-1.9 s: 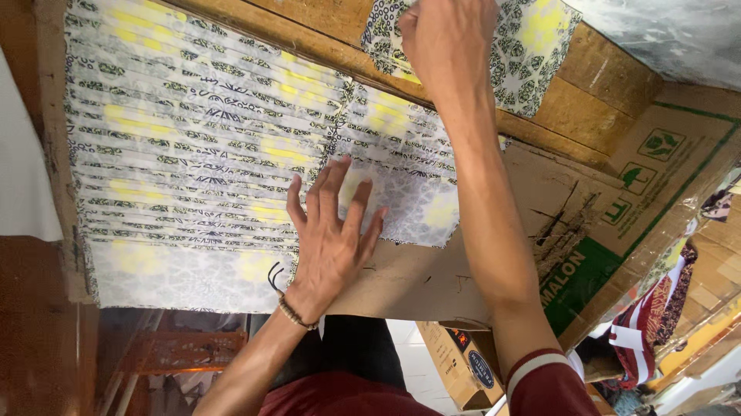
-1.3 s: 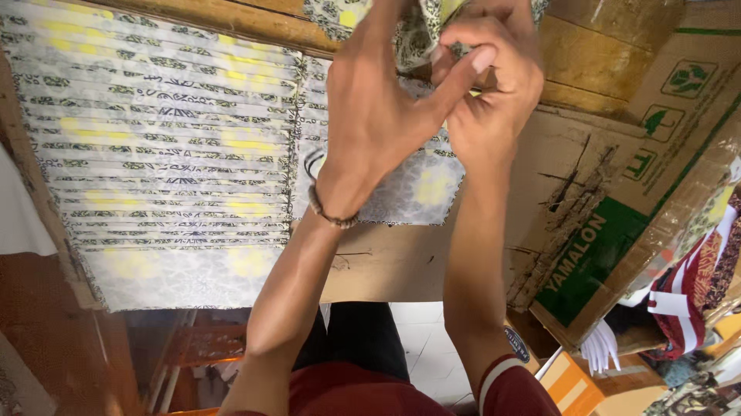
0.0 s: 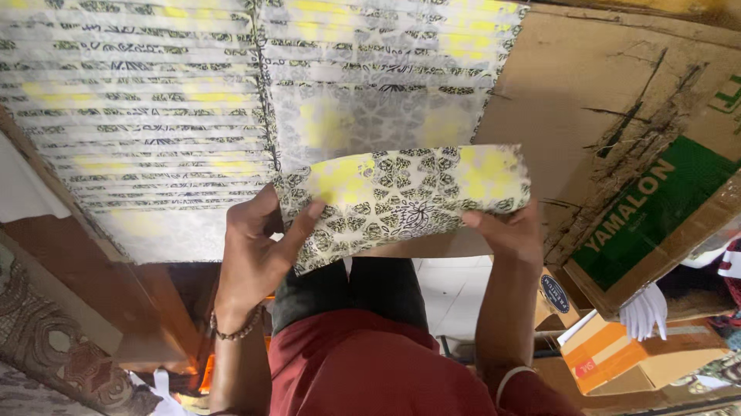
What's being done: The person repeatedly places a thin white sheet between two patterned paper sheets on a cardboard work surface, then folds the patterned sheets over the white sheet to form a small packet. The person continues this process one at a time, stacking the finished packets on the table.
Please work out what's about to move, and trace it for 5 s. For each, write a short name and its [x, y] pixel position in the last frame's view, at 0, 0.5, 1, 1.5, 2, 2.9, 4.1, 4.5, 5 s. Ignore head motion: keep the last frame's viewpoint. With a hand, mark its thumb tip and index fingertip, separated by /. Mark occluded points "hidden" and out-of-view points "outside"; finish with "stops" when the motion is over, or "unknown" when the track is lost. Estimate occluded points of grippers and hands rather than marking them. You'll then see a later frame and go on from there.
yellow and black patterned sheet: [403, 201] [387, 161] [387, 147] [386, 146] [389, 146] [394, 141] stops
thin white sheet: [23, 187] [23, 187] [23, 187] [23, 187] [23, 187] [23, 187] [34, 189] [283, 198] [381, 156]
left hand: [316, 203]/[304, 208] [300, 156]/[287, 158] [295, 144]/[285, 139] [294, 141]/[273, 130] [299, 136]/[279, 132] [48, 149]/[11, 150] [135, 273]/[131, 273] [246, 180]/[182, 154] [302, 151]/[270, 125]
right hand: [468, 214]/[482, 164] [448, 180]/[466, 147] [455, 165]/[483, 126] [460, 173]/[509, 125] [465, 171]/[512, 126] [486, 167]/[507, 142] [281, 304]/[282, 215] [393, 223]/[388, 218] [463, 163]/[466, 156]

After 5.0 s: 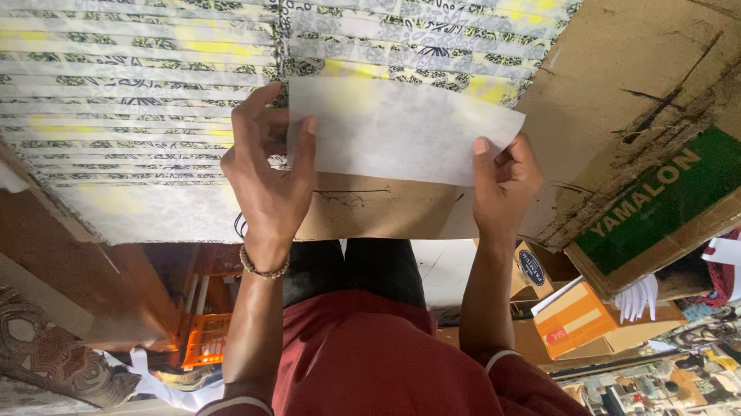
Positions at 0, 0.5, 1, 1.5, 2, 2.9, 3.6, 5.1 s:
thin white sheet: [399, 131] [401, 117] [402, 118] [400, 120] [402, 119] [414, 115] stops
left hand: [309, 119]/[274, 87] [297, 114]/[270, 91] [297, 114]/[265, 92] [302, 111]/[268, 85] [304, 109]/[268, 84] [403, 155]/[382, 102] [422, 150]/[400, 91] outside
right hand: [480, 141]/[484, 134] [486, 131]/[514, 114] [489, 131]/[527, 110] [493, 127]/[530, 110] [493, 129]/[532, 106] [421, 139]/[475, 94] [472, 128]/[521, 75] outside

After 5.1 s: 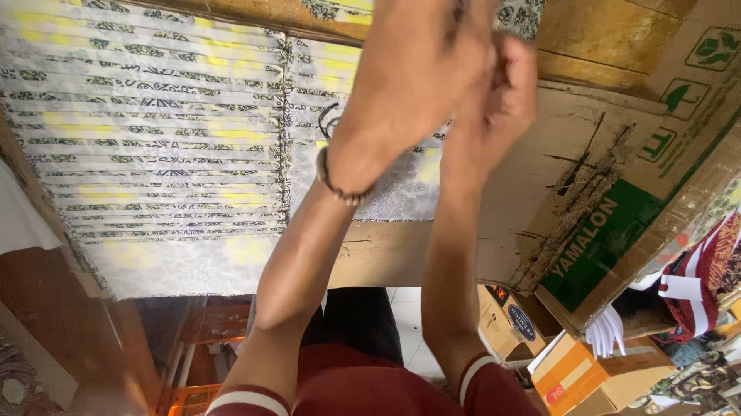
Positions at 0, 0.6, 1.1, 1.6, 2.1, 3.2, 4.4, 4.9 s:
yellow and black patterned sheet: [515, 16] [431, 234] [384, 264] [384, 201] [379, 193] [384, 182] stops
thin white sheet: [21, 214] [21, 214] [21, 214] [21, 214] [21, 214] [21, 214] outside outside
left hand: [504, 22]/[507, 2] [354, 235]/[365, 240] [311, 250]/[318, 265] [297, 199]/[291, 194] [291, 191]/[281, 180] [322, 194]/[304, 185] outside outside/[3, 303]
right hand: [460, 70]/[476, 51] [501, 245]/[499, 211] [449, 273]/[441, 248] [435, 218]/[440, 204] [439, 207]/[450, 198] [447, 206]/[464, 188] [455, 193]/[464, 178] [402, 220]/[403, 205]

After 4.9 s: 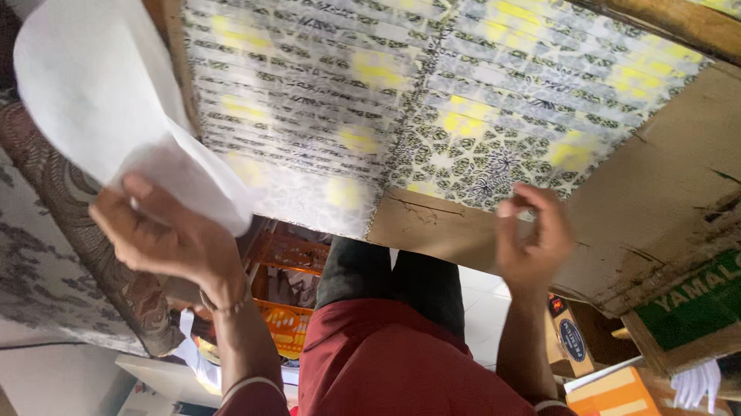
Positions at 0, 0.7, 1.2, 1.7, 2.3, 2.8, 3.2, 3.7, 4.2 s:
thin white sheet: [122, 104] [434, 181] [487, 169] [493, 168] [490, 167] [493, 167] [495, 168] [500, 173] [500, 173]
left hand: [122, 176]/[146, 186] [380, 174]/[336, 138] [405, 159]/[385, 127] [401, 153]/[383, 127] [401, 152]/[382, 123] [397, 149]/[382, 128] [397, 147]/[382, 129] [427, 169]/[414, 152] [469, 191]/[460, 148]
right hand: [502, 203]/[510, 188] [488, 235]/[494, 219] [544, 202]/[569, 187] [546, 203]/[595, 179] [557, 196]/[620, 179] [555, 195]/[616, 178] [556, 194]/[615, 176] [549, 204]/[606, 190] [479, 195]/[518, 156]

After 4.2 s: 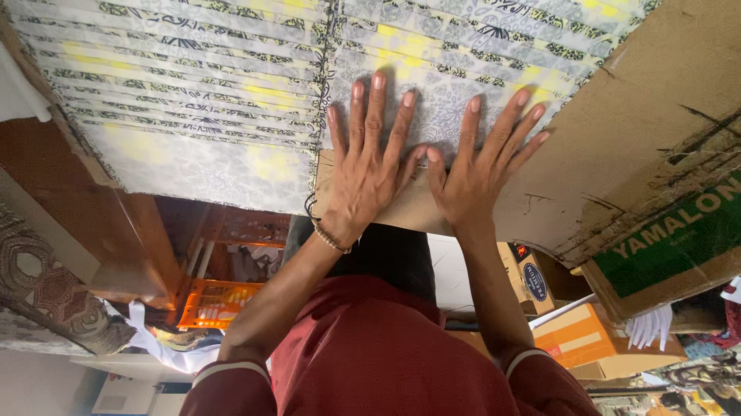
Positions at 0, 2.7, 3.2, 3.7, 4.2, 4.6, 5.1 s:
yellow and black patterned sheet: hidden hidden [597, 299] [408, 165] [426, 127] [425, 118] [430, 129]
right hand: [435, 150]/[475, 102] outside [653, 266]/[632, 192] [469, 174]/[474, 159] [506, 128]/[523, 110] [510, 128]/[545, 99] [495, 144]/[534, 120]

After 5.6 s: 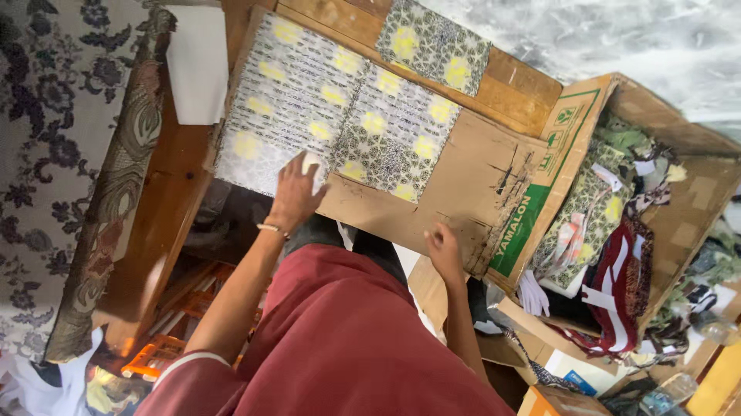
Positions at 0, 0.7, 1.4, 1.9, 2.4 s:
thin white sheet: [197, 64] [197, 64] [186, 90] [191, 103] [293, 171]
left hand: [331, 184]/[316, 160] [195, 95]/[172, 100] [170, 100]/[181, 110] [181, 129]/[195, 140] [274, 147]/[296, 147]
right hand: [423, 230]/[432, 220] [419, 301]/[428, 296] [386, 323]/[398, 319] [272, 196]/[261, 194] [322, 198]/[325, 189]

